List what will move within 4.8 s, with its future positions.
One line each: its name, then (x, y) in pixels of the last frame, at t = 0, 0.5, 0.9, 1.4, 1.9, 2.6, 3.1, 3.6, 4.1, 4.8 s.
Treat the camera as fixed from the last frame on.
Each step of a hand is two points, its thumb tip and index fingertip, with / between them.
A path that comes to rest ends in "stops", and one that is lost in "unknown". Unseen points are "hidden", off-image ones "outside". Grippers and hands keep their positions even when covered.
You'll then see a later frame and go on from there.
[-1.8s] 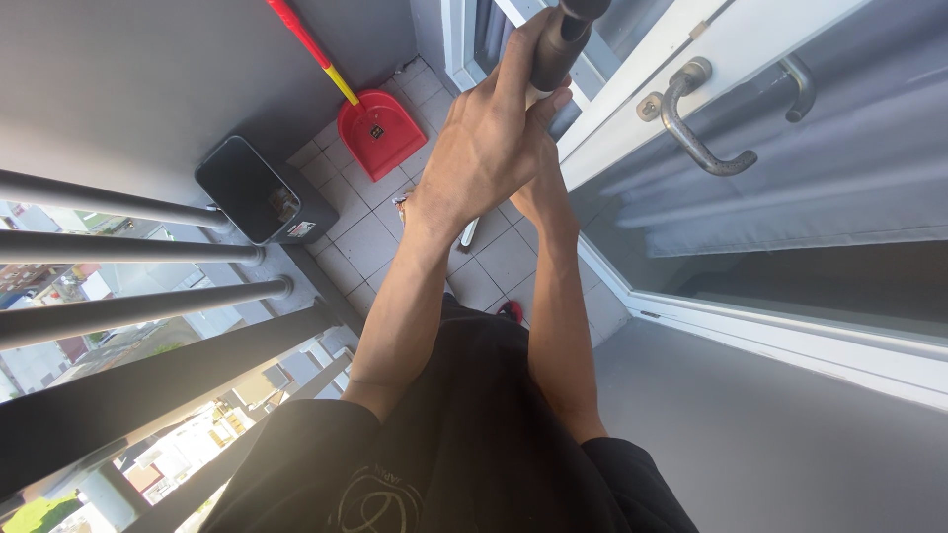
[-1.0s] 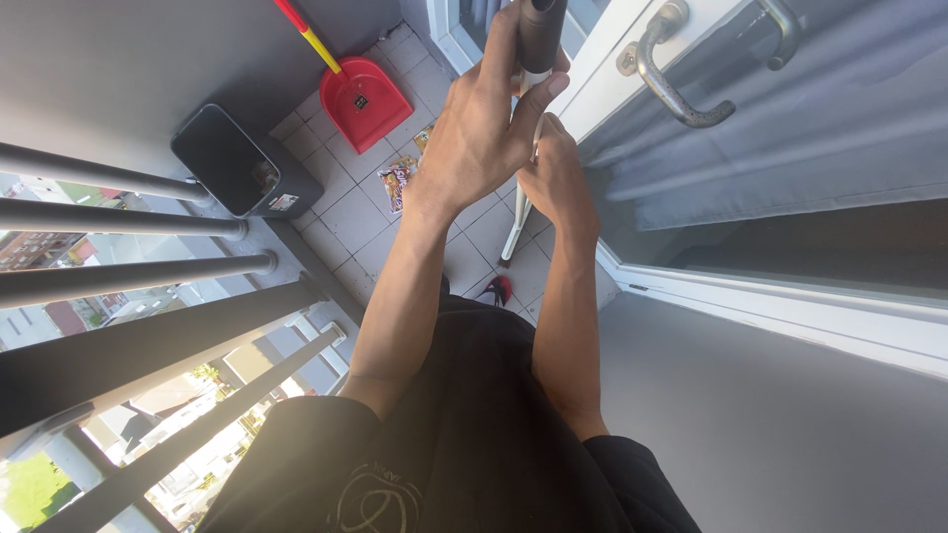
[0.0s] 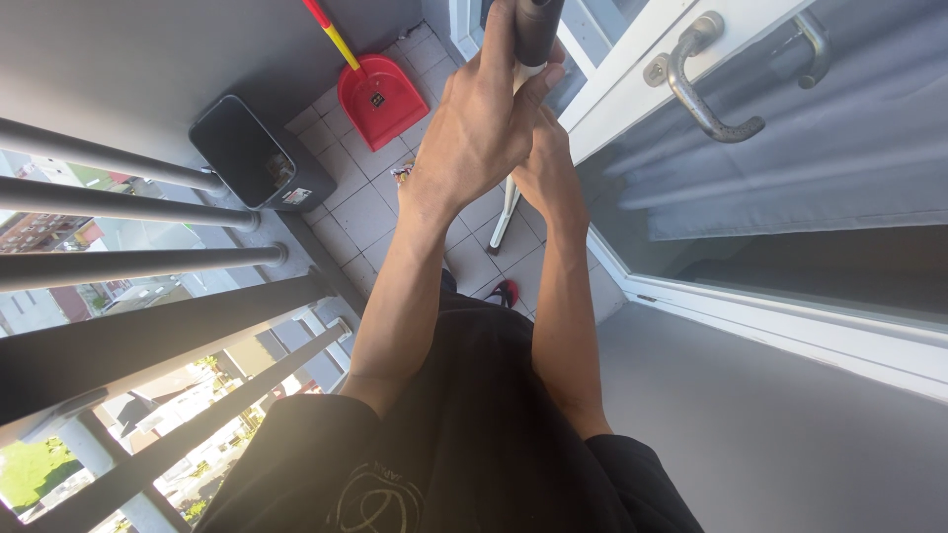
broom with white shaft and brown grip: (524, 77) (505, 57) (512, 46) (535, 53) (561, 74) (595, 124) (606, 144) (569, 94) (552, 17) outside
left hand: (551, 76)/outside (528, 48)/outside (529, 36)/outside (548, 45)/outside (580, 76)/outside (633, 140)/(602, 55) (642, 158)/(617, 88) (601, 101)/(571, 44) (574, 16)/outside outside
right hand: (491, 134)/(503, 97) (472, 115)/(488, 76) (473, 112)/(493, 74) (473, 120)/(516, 72) (500, 131)/(539, 89) (547, 162)/(557, 129) (559, 180)/(568, 144) (530, 149)/(540, 112) (507, 97)/(520, 63) (464, 51)/(476, 15)

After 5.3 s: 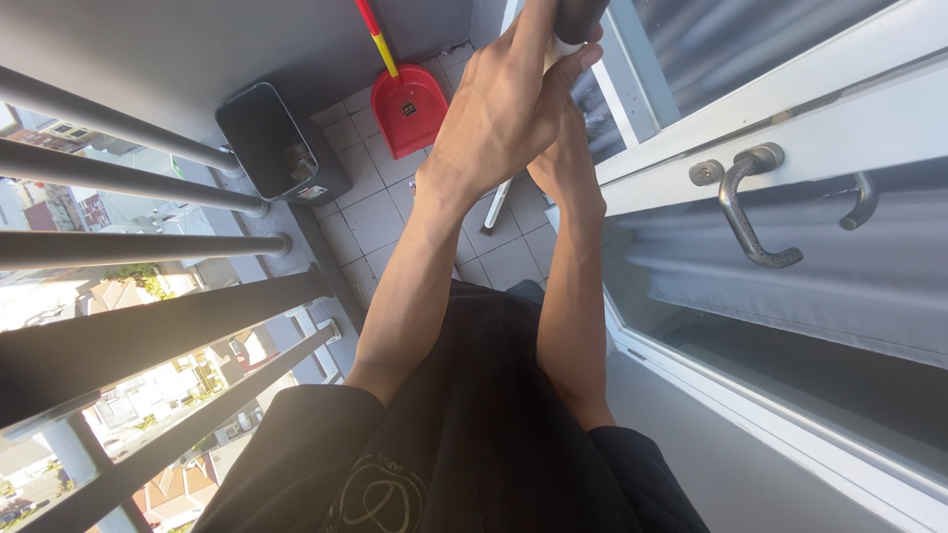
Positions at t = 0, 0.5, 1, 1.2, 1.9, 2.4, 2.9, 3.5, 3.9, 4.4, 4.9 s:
broom with white shaft and brown grip: (561, 52) (561, 67) (570, 93) (585, 105) (560, 91) (517, 55) (484, 21) outside outside outside (567, 15)
left hand: (588, 60)/outside (596, 65)/(556, 4) (612, 97)/(582, 62) (624, 109)/(589, 76) (603, 95)/(578, 68) (551, 55)/(527, 27) (512, 14)/outside outside outside outside (616, 7)/outside
right hand: (512, 114)/(530, 74) (524, 126)/(540, 65) (538, 148)/(543, 91) (550, 156)/(555, 97) (535, 155)/(538, 107) (499, 133)/(501, 86) (471, 106)/(468, 59) (437, 88)/(438, 31) (449, 87)/(449, 36) (492, 91)/(491, 49) (533, 113)/(531, 61)

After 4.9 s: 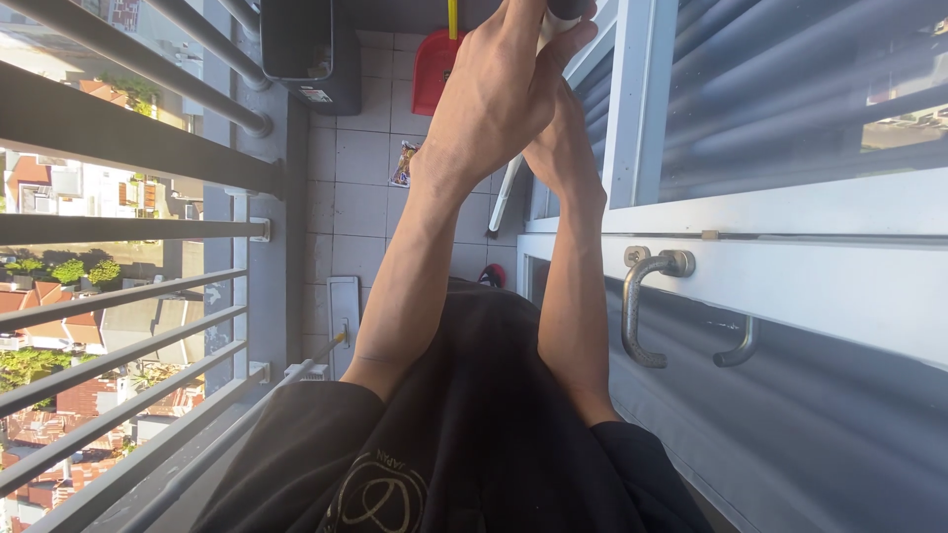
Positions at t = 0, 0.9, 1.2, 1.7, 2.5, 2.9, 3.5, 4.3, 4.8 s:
broom with white shaft and brown grip: (555, 27) (540, 31) (516, 12) outside outside outside (530, 26) (490, 4) outside
left hand: (580, 31)/outside (560, 37)/outside (531, 15)/outside outside outside outside (551, 30)/outside (505, 3)/outside outside
right hand: (502, 111)/(524, 63) (498, 112)/(518, 71) (473, 98)/(495, 47) (443, 57)/outside (452, 58)/outside (463, 78)/(487, 21) (494, 109)/(512, 71) (457, 94)/(480, 55) (412, 64)/(430, 17)

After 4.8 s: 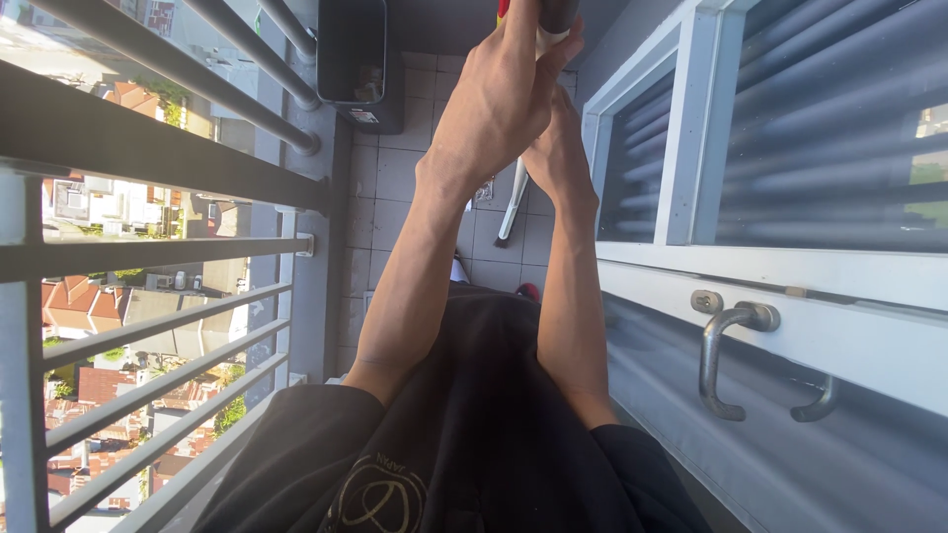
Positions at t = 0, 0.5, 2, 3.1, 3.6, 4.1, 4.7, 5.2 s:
broom with white shaft and brown grip: (550, 38) (516, 20) (507, 78) (431, 294) (365, 352) (360, 379) (366, 347) (371, 316)
left hand: (568, 45)/outside (523, 20)/outside (523, 105)/(484, 47) (457, 280)/(420, 254) (387, 342)/(363, 307) (367, 382)/(381, 327) (373, 343)/(386, 297) (398, 278)/(361, 272)
right hand: (505, 118)/(526, 74) (477, 98)/(499, 49) (485, 145)/(486, 105) (424, 307)/(416, 260) (342, 377)/(342, 322) (332, 396)/(342, 355) (331, 360)/(333, 346) (334, 325)/(329, 311)

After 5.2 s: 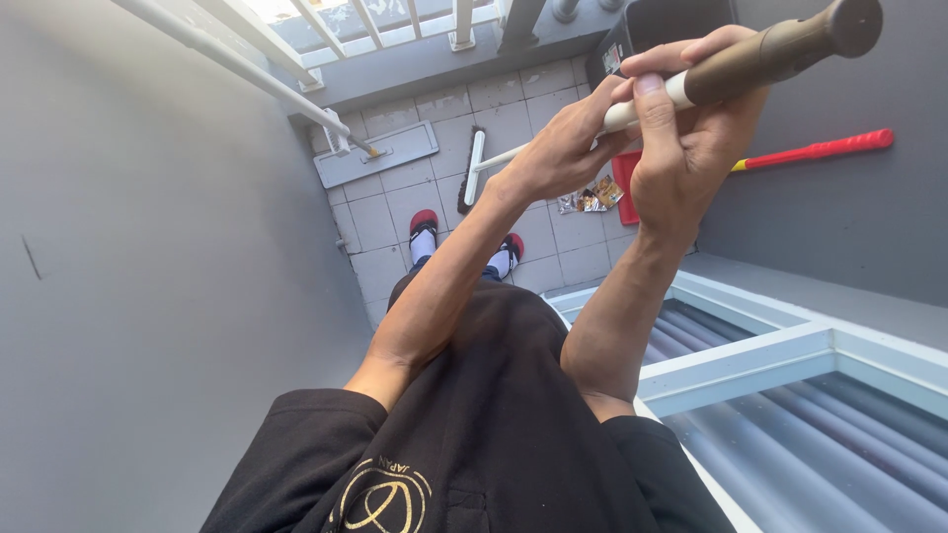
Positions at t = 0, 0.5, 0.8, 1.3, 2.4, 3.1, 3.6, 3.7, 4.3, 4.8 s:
broom with white shaft and brown grip: (619, 117) (673, 95) (697, 87) (696, 93) (611, 24) (675, 32) (761, 57) (770, 59) (810, 84) (802, 64)
left hand: (637, 135)/(637, 93) (689, 107)/(683, 80) (711, 105)/(707, 71) (709, 106)/(712, 61) (627, 48)/(619, 21) (685, 62)/(678, 40) (763, 87)/(760, 64) (771, 89)/(768, 66) (811, 112)/(813, 85) (804, 95)/(805, 69)
right hand: (649, 74)/(697, 61) (710, 43)/(761, 16) (739, 34)/(791, 4) (735, 40)/(779, 12) outside outside outside outside (905, 17)/(931, 20) outside

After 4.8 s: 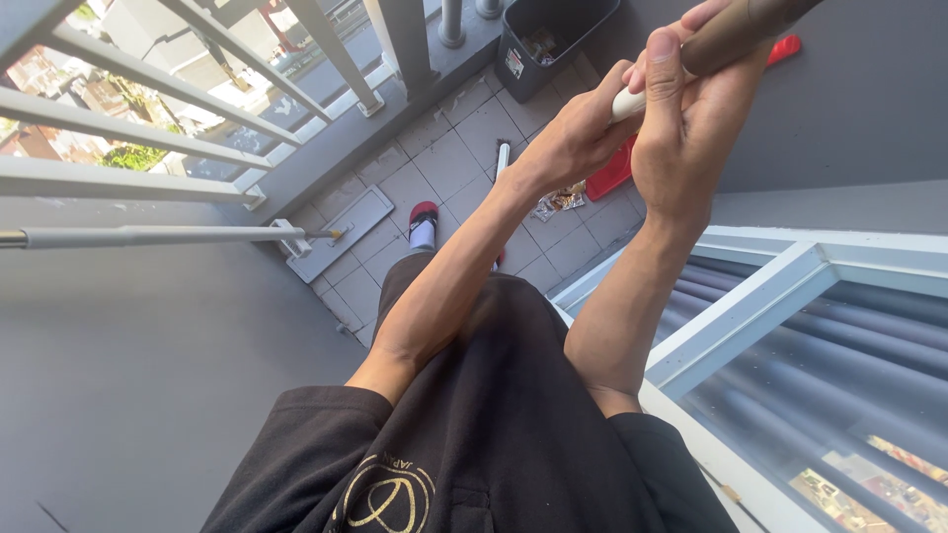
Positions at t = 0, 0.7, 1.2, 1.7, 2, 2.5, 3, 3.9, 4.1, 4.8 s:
broom with white shaft and brown grip: (627, 105) (575, 49) (534, 25) (574, 41) (625, 58) (704, 93) (759, 109) (779, 108) (772, 101) (742, 81)
left hand: (650, 115)/(641, 91) (598, 76)/(593, 47) (559, 57)/(561, 27) (592, 75)/(589, 49) (637, 91)/(636, 66) (708, 122)/(703, 98) (754, 134)/(753, 106) (767, 131)/(780, 103) (755, 126)/(771, 100) (731, 113)/(741, 93)
right hand: (660, 39)/(690, 30) outside outside outside outside (780, 29)/(816, 17) (850, 44)/(873, 46) (882, 51)/(909, 51) (875, 45)/(903, 47) (836, 26)/(853, 36)

